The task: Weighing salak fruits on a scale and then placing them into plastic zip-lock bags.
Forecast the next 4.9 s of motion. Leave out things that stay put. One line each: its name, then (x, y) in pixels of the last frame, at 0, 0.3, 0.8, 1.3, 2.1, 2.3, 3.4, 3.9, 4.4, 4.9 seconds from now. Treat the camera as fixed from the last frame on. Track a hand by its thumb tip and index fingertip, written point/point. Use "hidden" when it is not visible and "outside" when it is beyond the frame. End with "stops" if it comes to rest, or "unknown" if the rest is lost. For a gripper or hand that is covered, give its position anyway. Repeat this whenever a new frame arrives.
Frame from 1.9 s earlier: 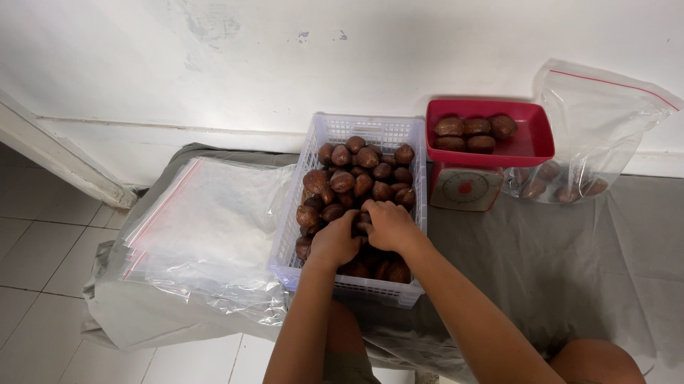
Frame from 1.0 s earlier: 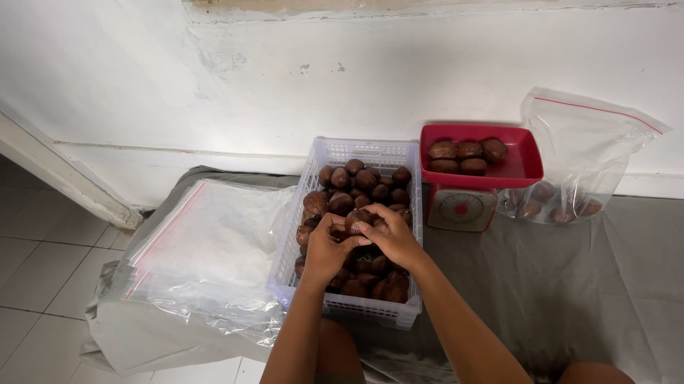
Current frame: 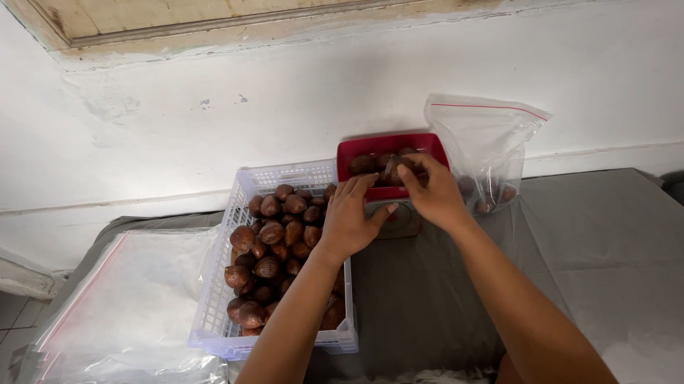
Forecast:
round brown salak fruit: (404, 169) (420, 157) (413, 167) stops
clear zip-lock bag with red seal: (134, 304) (134, 304) (134, 304) (134, 304) (134, 304) (134, 304) (127, 310) (142, 291) (287, 268) (400, 257)
left hand: (391, 206)/(376, 175) (398, 193)/(385, 167) (404, 201)/(392, 173) (402, 205)/(394, 175) (332, 206)/(328, 194) (254, 229)/(254, 218) (183, 305)/(185, 308) (211, 293)/(147, 260) (279, 280)/(274, 267) (281, 284)/(265, 298)
right hand: (400, 166)/(402, 160) (419, 160)/(426, 147) (417, 164)/(421, 156) (427, 174)/(418, 162) (361, 185)/(351, 179) (291, 207)/(281, 202) (200, 306)/(182, 294) (201, 245)/(197, 245) (363, 316)/(353, 219) (494, 214)/(494, 226)

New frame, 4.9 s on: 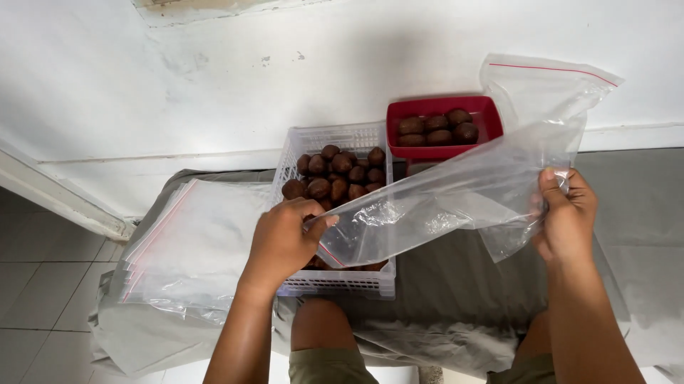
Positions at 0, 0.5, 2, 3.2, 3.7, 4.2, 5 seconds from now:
clear zip-lock bag with red seal: (449, 197) (420, 208) (431, 217) (473, 247) (491, 244) (467, 271) (509, 269)
left hand: (335, 218)/(320, 229) (362, 248)/(367, 244) (408, 242)/(398, 252) (447, 261)/(446, 250) (401, 262)/(401, 250) (395, 256)/(379, 260) (433, 255)/(432, 276)
right hand: (546, 170)/(544, 182) (502, 204)/(499, 205) (405, 256)/(405, 247) (502, 228)/(498, 217) (575, 244)/(588, 221) (532, 257)/(539, 255) (629, 235)/(604, 258)

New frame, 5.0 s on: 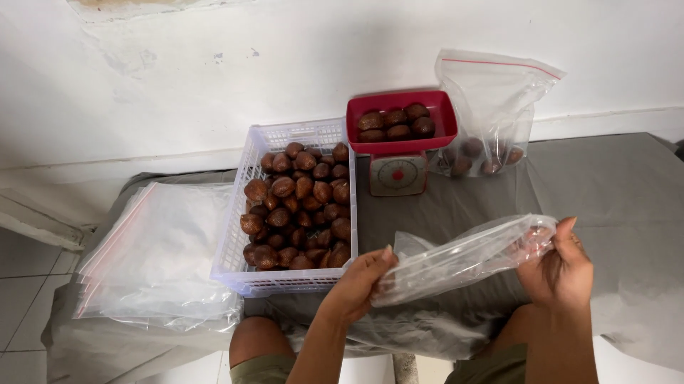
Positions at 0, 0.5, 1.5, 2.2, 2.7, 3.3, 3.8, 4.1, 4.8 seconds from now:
clear zip-lock bag with red seal: (460, 259) (437, 251) (437, 268) (409, 281) (428, 250) (433, 248) (421, 279) (432, 281) (434, 249)
left hand: (393, 249)/(393, 269) (378, 249)/(359, 240) (364, 264)/(376, 268) (303, 235)/(346, 237) (380, 265)/(377, 251) (358, 248)/(363, 239) (344, 257)/(343, 271) (362, 264)/(364, 277) (375, 262)/(362, 252)
right hand: (568, 220)/(547, 243) (504, 267)/(518, 265) (515, 251)/(504, 239) (485, 288)/(503, 301) (494, 244)/(492, 243) (504, 247)/(508, 233) (484, 290)/(480, 296) (521, 269)/(499, 261) (489, 237)/(496, 241)

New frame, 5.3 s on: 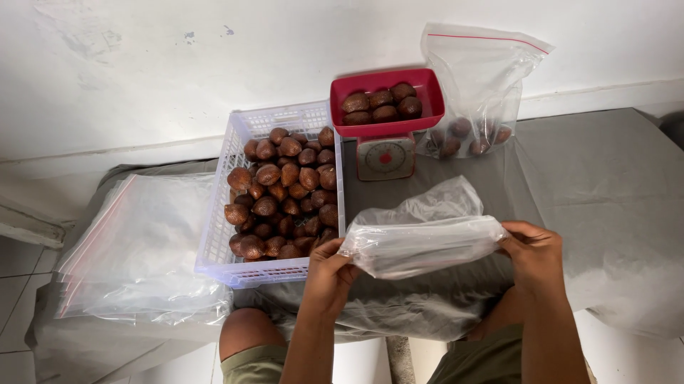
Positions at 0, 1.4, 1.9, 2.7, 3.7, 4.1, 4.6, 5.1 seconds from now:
clear zip-lock bag with red seal: (422, 235) (430, 226) (422, 230) (440, 222) (424, 227) (417, 232) (403, 227) (399, 233)
left hand: (357, 254)/(360, 243) (360, 242)/(348, 241) (377, 256)/(374, 260) (377, 245)/(387, 229) (391, 232)/(396, 210) (401, 258)/(395, 219) (391, 254)/(378, 228) (385, 249)/(383, 220)
right hand: (494, 233)/(493, 223) (506, 230)/(526, 229) (502, 225)/(501, 226) (507, 214)/(506, 206) (439, 258)/(417, 197) (434, 254)/(418, 205) (424, 237)/(428, 231) (399, 235)/(398, 229)

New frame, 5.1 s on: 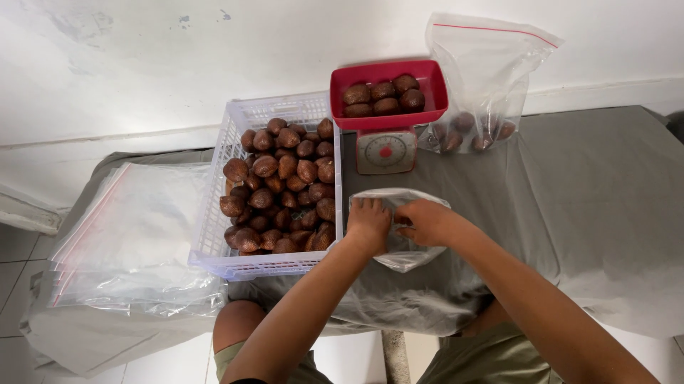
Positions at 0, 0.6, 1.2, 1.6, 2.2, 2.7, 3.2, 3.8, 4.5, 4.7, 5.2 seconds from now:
oval brown salak fruit: (358, 110) (358, 110) (358, 110) (358, 110) (358, 110) (354, 94) (409, 173) (414, 209) stops
left hand: (384, 245)/(383, 215) (392, 240)/(383, 208) (378, 206)/(385, 193) (357, 132)/(353, 117) (349, 140)/(345, 112) (340, 102)/(320, 89) (388, 174)/(388, 170) (399, 238)/(381, 206) (388, 199)/(389, 183) (372, 156)/(372, 146) (377, 117)/(339, 88)
right hand: (398, 231)/(398, 225) (420, 244)/(410, 194) (402, 210)/(398, 193) (381, 131)/(378, 122) (366, 109)/(360, 99) (350, 110)/(356, 85) (400, 183)/(406, 163) (423, 219)/(419, 197) (397, 190)/(393, 181) (384, 150)/(384, 143) (360, 103)/(358, 81)

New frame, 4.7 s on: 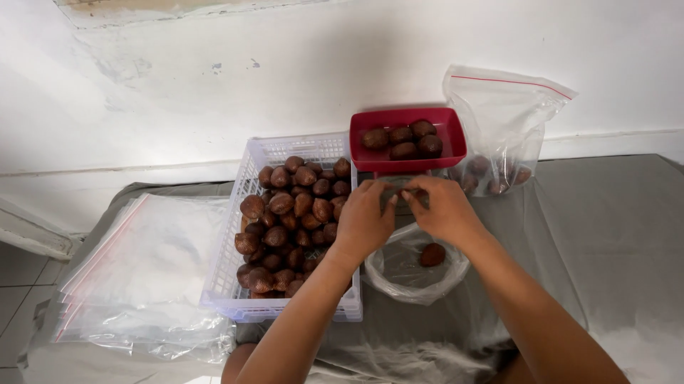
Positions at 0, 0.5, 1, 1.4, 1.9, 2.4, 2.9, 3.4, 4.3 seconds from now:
large brown salak fruit: (375, 139) (371, 135) (374, 129) (405, 159) (434, 251) stops
dark brown salak fruit: (403, 150) (403, 150) (403, 150) (403, 150) (403, 150) (403, 150) (403, 150) (403, 150) (392, 134)
left hand: (393, 200)/(392, 189) (398, 162)/(360, 132) (388, 160)/(363, 128) (395, 176)/(391, 157) (413, 282)/(408, 262) (409, 293)/(402, 260) (410, 269)/(409, 251) (390, 165)/(388, 145) (386, 131)/(378, 117)
right hand: (405, 194)/(404, 187) (379, 145)/(377, 124) (377, 139)/(375, 117) (397, 170)/(410, 146) (422, 264)/(430, 247) (434, 266)/(427, 251) (425, 259)/(424, 246) (406, 151)/(405, 143) (387, 153)/(393, 125)

